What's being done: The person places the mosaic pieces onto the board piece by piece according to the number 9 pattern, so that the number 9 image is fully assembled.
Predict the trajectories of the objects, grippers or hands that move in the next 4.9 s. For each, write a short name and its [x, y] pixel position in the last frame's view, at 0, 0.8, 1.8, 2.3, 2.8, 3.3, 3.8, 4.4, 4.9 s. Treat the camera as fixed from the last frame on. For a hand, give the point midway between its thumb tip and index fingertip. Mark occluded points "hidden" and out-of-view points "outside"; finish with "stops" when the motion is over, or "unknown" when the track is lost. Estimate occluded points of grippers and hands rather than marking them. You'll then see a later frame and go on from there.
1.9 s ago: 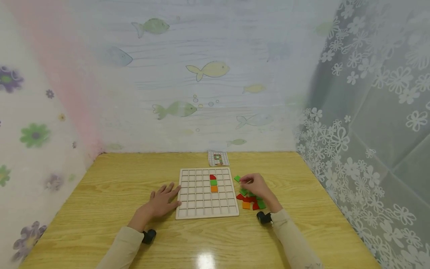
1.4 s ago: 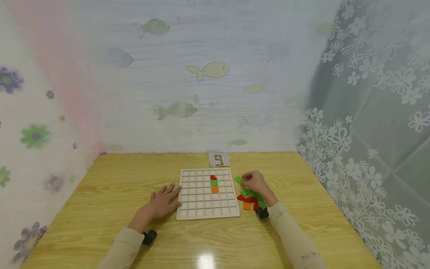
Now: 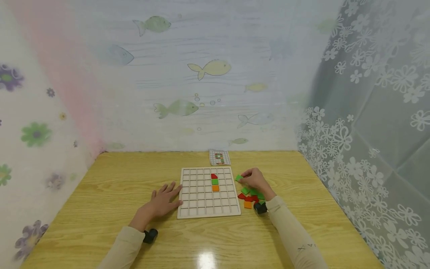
green square tile: [239, 178] [232, 178] [215, 176] [208, 173] [207, 174] [208, 176] stops
right hand: [238, 179] [232, 177] [214, 175] [209, 172] [208, 172] [208, 176] stops

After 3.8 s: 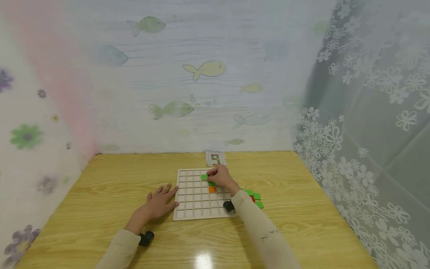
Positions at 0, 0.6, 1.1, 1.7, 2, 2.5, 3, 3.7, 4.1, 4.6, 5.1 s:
red quarter-circle tile: [237, 196] [237, 196] [237, 196] [237, 196] [237, 196] [237, 196] [238, 194] [237, 193] [237, 192] [235, 189] [231, 179]
right hand: [205, 176] [204, 177] [205, 175] [210, 169] [215, 171] [230, 192] [235, 196] [234, 195] [234, 195] [232, 191] [228, 181]

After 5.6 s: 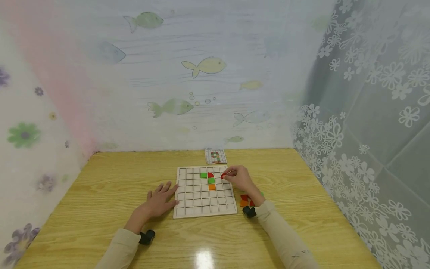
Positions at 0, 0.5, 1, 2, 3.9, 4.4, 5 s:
red quarter-circle tile: [224, 176] [217, 177] [213, 176] [203, 175] [197, 175] stops
right hand: [221, 176] [216, 176] [211, 177] [203, 173] [196, 175] stops

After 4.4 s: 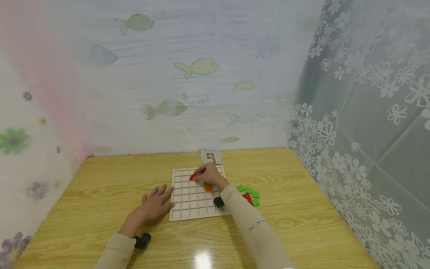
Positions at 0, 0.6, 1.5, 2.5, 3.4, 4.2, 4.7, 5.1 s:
green square tile: [241, 188] [241, 188] [241, 188] [241, 188] [240, 185] [240, 184] [232, 182] [222, 188]
right hand: [192, 177] [192, 177] [198, 168] [236, 188] [240, 187] [238, 185] [229, 182] [221, 186]

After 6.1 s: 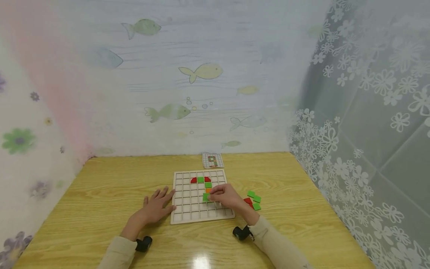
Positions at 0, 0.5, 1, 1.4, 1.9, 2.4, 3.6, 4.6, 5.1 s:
green square tile: [206, 197] [199, 191] [196, 183] [196, 184] stops
right hand: [207, 196] [199, 190] [197, 183] [197, 183] stops

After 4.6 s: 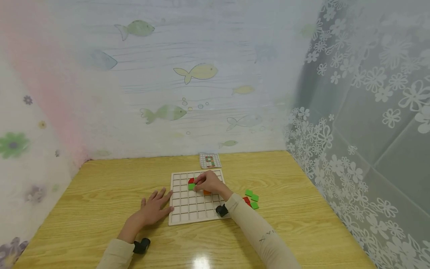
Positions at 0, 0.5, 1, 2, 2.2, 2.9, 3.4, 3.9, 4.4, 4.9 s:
right hand: [192, 187] [192, 187] [192, 186] [199, 173] [200, 176] [216, 187] [233, 194] [242, 196] stops

